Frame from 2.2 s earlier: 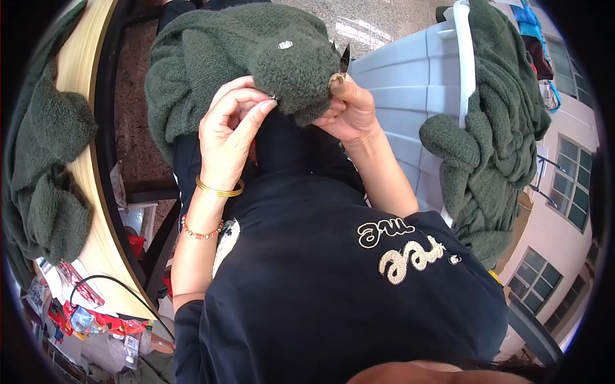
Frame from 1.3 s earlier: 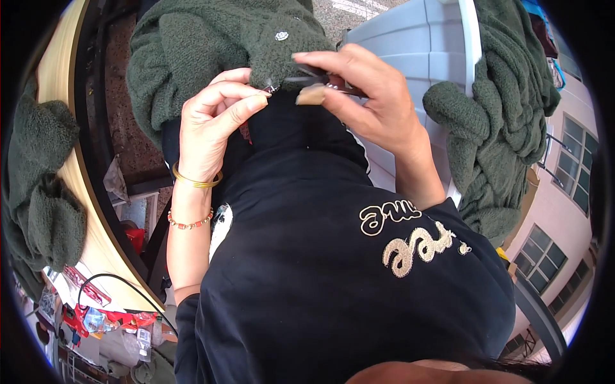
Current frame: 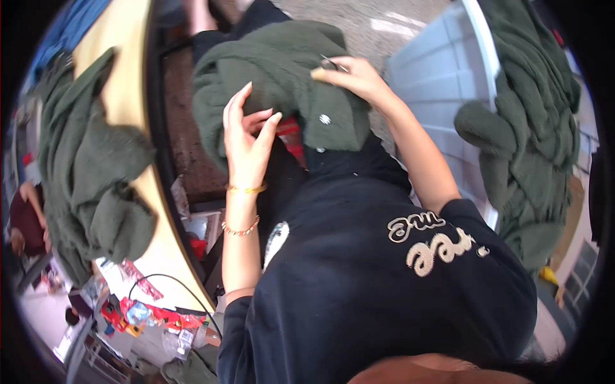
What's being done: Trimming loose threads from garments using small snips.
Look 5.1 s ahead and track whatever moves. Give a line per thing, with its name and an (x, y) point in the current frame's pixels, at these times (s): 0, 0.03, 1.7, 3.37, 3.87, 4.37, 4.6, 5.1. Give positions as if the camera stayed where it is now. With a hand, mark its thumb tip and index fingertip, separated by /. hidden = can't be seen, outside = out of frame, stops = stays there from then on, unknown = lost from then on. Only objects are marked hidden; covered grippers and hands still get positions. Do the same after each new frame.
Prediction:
small black thread snips: (333, 65) (329, 68) (379, 80) hidden hidden hidden hidden hidden
dark green fuzzy cardigan: (279, 77) (271, 76) (69, 103) (68, 185) stops
dark green fuzzy cardigan: hidden hidden hidden (539, 176) (520, 229) (537, 231) (549, 222) (393, 201)
left hand: (280, 125)/(257, 93) (274, 117)/(244, 86) unknown
right hand: (323, 75)/(327, 62) (318, 80)/(322, 65) (352, 100)/(330, 54) (561, 150)/(573, 162) (546, 225)/(541, 234) (567, 206)/(567, 188) (560, 194)/(570, 137) (157, 269)/(126, 212)

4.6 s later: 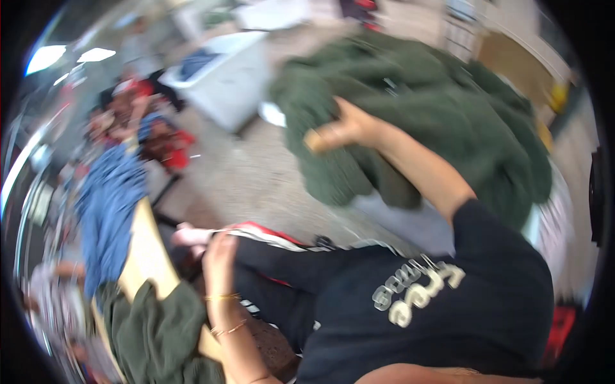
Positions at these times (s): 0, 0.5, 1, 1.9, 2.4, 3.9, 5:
small black thread snips: hidden hidden hidden (310, 231) hidden (218, 194) (282, 241)
dark green fuzzy cardigan: (360, 149) (259, 258) (230, 319) (284, 274) (227, 274) (244, 280) (253, 277)
left hand: (226, 241)/(226, 231) (226, 298)/(231, 272) (191, 357)/(179, 342) (293, 304)/(290, 298) (215, 319)/(223, 298) (246, 313)/(243, 314) (275, 280)/(270, 277)
right hand: (315, 151)/(296, 128) (198, 327)/(185, 318) (139, 317)/(145, 316) (309, 242)/(321, 235) (153, 239)/(155, 246) (212, 213)/(202, 201) (278, 249)/(277, 252)

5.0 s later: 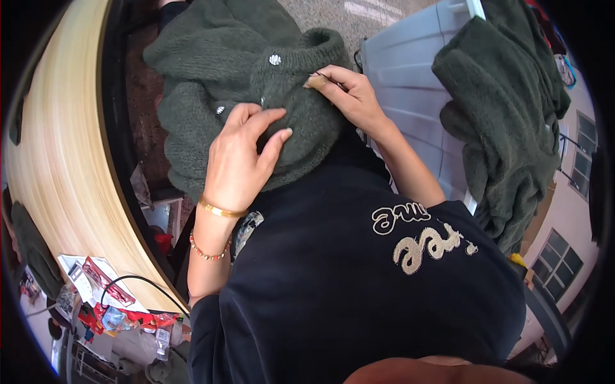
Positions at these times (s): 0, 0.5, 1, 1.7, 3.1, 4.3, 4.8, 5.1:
small black thread snips: (332, 81) (357, 87) (360, 66) (364, 28) (380, 34) (318, 87) (314, 85) (312, 83)
dark green fuzzy cardigan: (245, 91) (270, 102) (261, 103) (254, 108) (263, 108) (262, 121) (259, 125) (255, 127)
left hand: (281, 131)/(275, 117) (267, 91)/(260, 75) (266, 123)/(257, 106) (276, 124)/(268, 88) (271, 105)/(267, 93) (224, 105)/(227, 97) (216, 116)/(215, 87) (222, 139)/(224, 95)
right hand: (316, 85)/(307, 84) (338, 82)/(332, 60) outside (329, 45)/(324, 38) (353, 43)/(342, 35) (295, 104)/(283, 73) (294, 102)/(280, 71) (293, 103)/(277, 73)

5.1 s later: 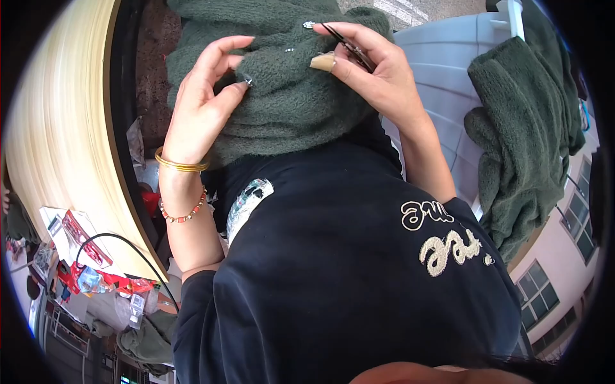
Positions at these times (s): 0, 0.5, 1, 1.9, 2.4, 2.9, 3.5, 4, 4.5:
small black thread snips: (352, 49) (336, 46) (347, 45) (329, 54) (325, 62) (312, 72) (331, 70) (408, 35) (407, 40)
left hand: (239, 88)/(252, 41) (258, 63)/(256, 4) (251, 57)/(266, 40) (250, 52)/(258, 40) (257, 53)/(263, 42) (270, 55)/(275, 47) (253, 40)/(260, 28) (211, 47)/(230, 36) (250, 53)/(266, 35)
right hand: (327, 64)/(316, 30) (307, 72)/(292, 50) (318, 66)/(311, 54) (312, 72)/(295, 48) (317, 76)/(290, 47) (317, 85)/(290, 61) (312, 90)/(288, 64) (379, 44)/(375, 28) (378, 48)/(374, 36)

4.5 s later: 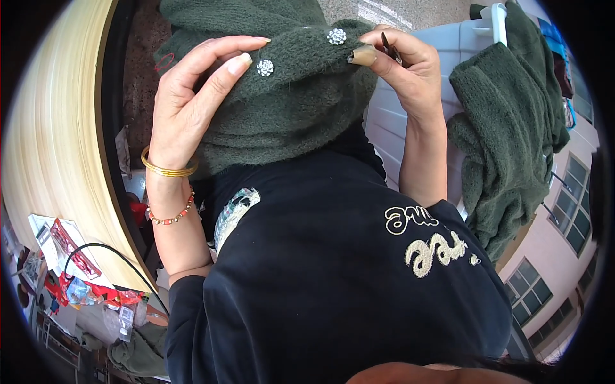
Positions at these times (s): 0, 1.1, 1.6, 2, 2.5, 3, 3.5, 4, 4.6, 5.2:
small black thread snips: (391, 51) (387, 63) (390, 64) (384, 69) (316, 64) (307, 76) (300, 81) (368, 75) hidden hidden
dark green fuzzy cardigan: (274, 91) (272, 87) (273, 90) (273, 92) (267, 95) (267, 99) (263, 102) (269, 63) (266, 69) (260, 47)
left hand: (242, 63)/(257, 46) (242, 60)/(254, 44) (259, 71)/(262, 61) (250, 61)/(253, 56) (250, 64)/(253, 55) (254, 72)/(259, 63) (259, 74)/(266, 64) (278, 76)/(268, 53) (319, 161)/(327, 134) (309, 113)/(331, 38)
right hand: (363, 59)/(359, 47) (363, 71)/(359, 60) (365, 73)/(361, 61) (360, 72)/(355, 58) (312, 67)/(289, 40) (302, 85)/(281, 68) (299, 96)/(279, 75) (354, 89)/(339, 68) (391, 54)/(377, 43) (407, 67)/(394, 49)

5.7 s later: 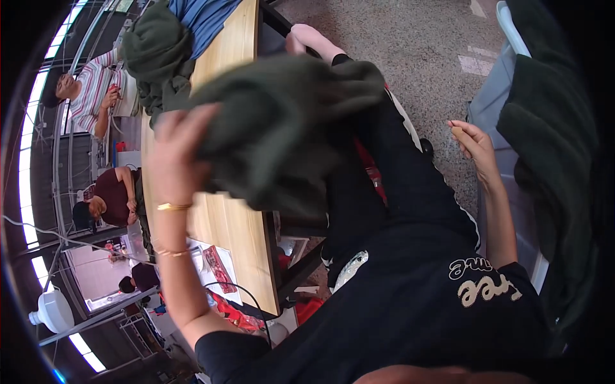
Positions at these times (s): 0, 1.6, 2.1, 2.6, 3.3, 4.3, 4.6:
small black thread snips: hidden (509, 208) (465, 168) (442, 151) (420, 154) (398, 156) (396, 156)
dark green fuzzy cardigan: (274, 125) (166, 85) (166, 85) (166, 85) hidden hidden hidden
dark green fuzzy cardigan: hidden (490, 100) (342, 164) (382, 207) (404, 202) (393, 203) (393, 203)
left hand: (196, 155)/(213, 108) (211, 106)/(219, 88) (231, 161)/(214, 148) (308, 259)/(325, 222) (374, 151)/(373, 144) (375, 162)/(378, 152) (375, 164)/(379, 152)
right hand: (456, 131)/(449, 123) (501, 239)/(500, 190) (439, 145)/(438, 108) (426, 161)/(424, 158) (412, 161)/(409, 151) (403, 163)/(388, 146) (404, 161)/(389, 146)

